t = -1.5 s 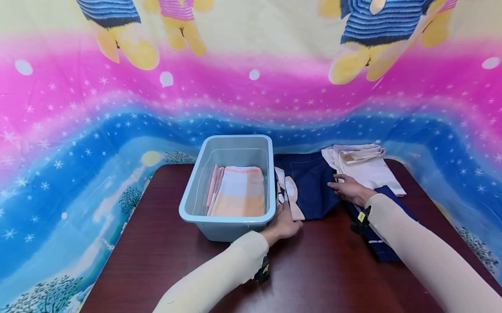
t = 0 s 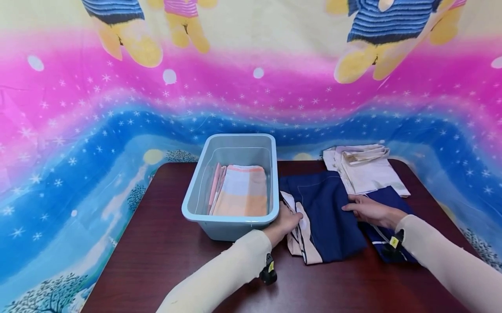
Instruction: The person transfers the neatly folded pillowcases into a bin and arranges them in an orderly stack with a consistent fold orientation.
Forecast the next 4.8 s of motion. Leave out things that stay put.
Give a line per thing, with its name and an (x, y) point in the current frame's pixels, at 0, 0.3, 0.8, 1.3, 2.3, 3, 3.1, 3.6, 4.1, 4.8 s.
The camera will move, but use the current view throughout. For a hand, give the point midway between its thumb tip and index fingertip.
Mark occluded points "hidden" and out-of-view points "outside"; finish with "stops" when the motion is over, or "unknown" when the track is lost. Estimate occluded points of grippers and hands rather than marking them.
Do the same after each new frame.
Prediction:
navy pillowcase with peach print: (322, 215) (324, 223) (330, 232) (334, 238) stops
left hand: (293, 206) (298, 211) (301, 218) (307, 226) (309, 228) stops
right hand: (343, 204) (349, 204) (356, 216) (361, 222) stops

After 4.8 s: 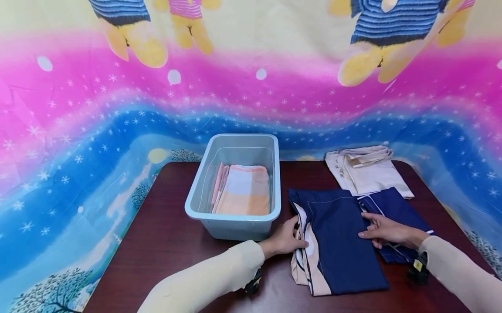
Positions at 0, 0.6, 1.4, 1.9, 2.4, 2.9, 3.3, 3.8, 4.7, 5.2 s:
navy pillowcase with peach print: (336, 239) (339, 238) (346, 234) (349, 228) (352, 222) (354, 217) (349, 212) (329, 206) (291, 193) (272, 187)
left hand: (311, 232) (314, 228) (317, 225) (319, 216) (322, 211) (321, 203) (315, 191) (292, 177) (262, 165) (247, 160)
right hand: (365, 224) (368, 219) (378, 210) (384, 204) (387, 196) (389, 188) (384, 181) (370, 176) (333, 169) (319, 166)

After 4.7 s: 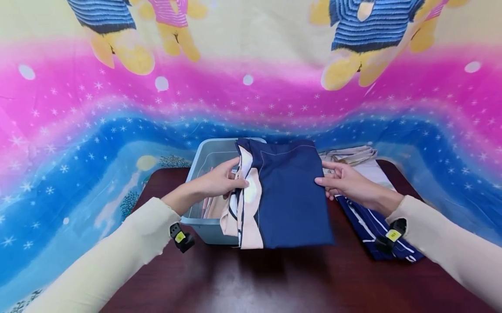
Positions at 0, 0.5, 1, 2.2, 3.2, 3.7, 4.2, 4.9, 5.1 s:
navy pillowcase with peach print: (279, 194) (261, 189) (250, 185) (229, 171) (226, 178) stops
left hand: (251, 168) (235, 163) (223, 161) (204, 148) (205, 159) (205, 163) (205, 166) stops
right hand: (320, 170) (305, 167) (295, 162) (271, 149) (263, 158) (259, 160) (257, 162) stops

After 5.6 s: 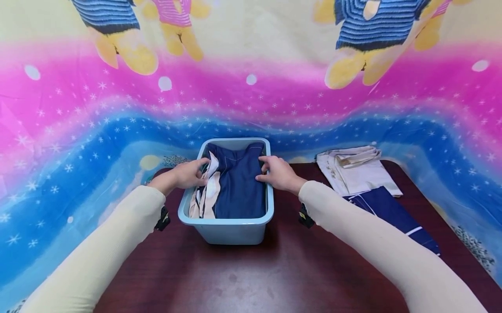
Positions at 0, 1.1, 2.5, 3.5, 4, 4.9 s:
left hand: (211, 171) (212, 176) (212, 174) (234, 168) (253, 168) (284, 173)
right hand: (259, 167) (258, 170) (265, 160) (297, 169) (310, 171) (328, 174)

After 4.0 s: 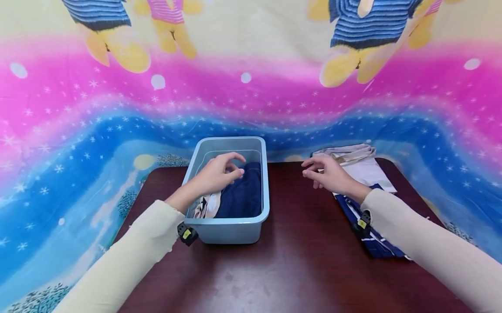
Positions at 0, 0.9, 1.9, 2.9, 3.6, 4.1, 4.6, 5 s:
navy pillowcase with white stripes: (376, 230) (376, 230) (376, 230) (376, 230) (380, 220) stops
left hand: (248, 167) (280, 172) (319, 199) (324, 220) (324, 225) (327, 227) (325, 226) (321, 226)
right hand: (305, 169) (323, 173) (340, 176) (370, 187) (387, 191) (388, 193) unknown

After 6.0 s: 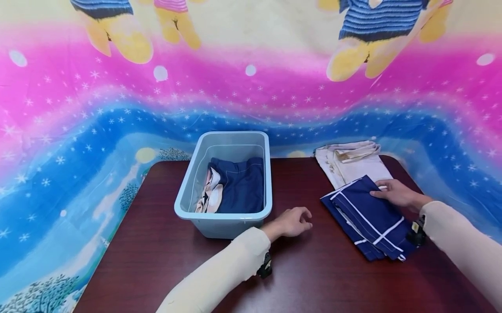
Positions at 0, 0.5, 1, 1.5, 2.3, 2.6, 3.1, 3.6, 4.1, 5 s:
navy pillowcase with white stripes: (368, 217) (352, 218) (338, 220) (329, 221) (327, 226) (325, 227) stops
left hand: (314, 222) (309, 222) (306, 218) (307, 220) (299, 213) (304, 219) (306, 221) (307, 230) stops
right hand: (373, 191) (359, 191) (343, 195) (340, 199) (343, 218) (340, 218) (340, 219) (341, 224) stops

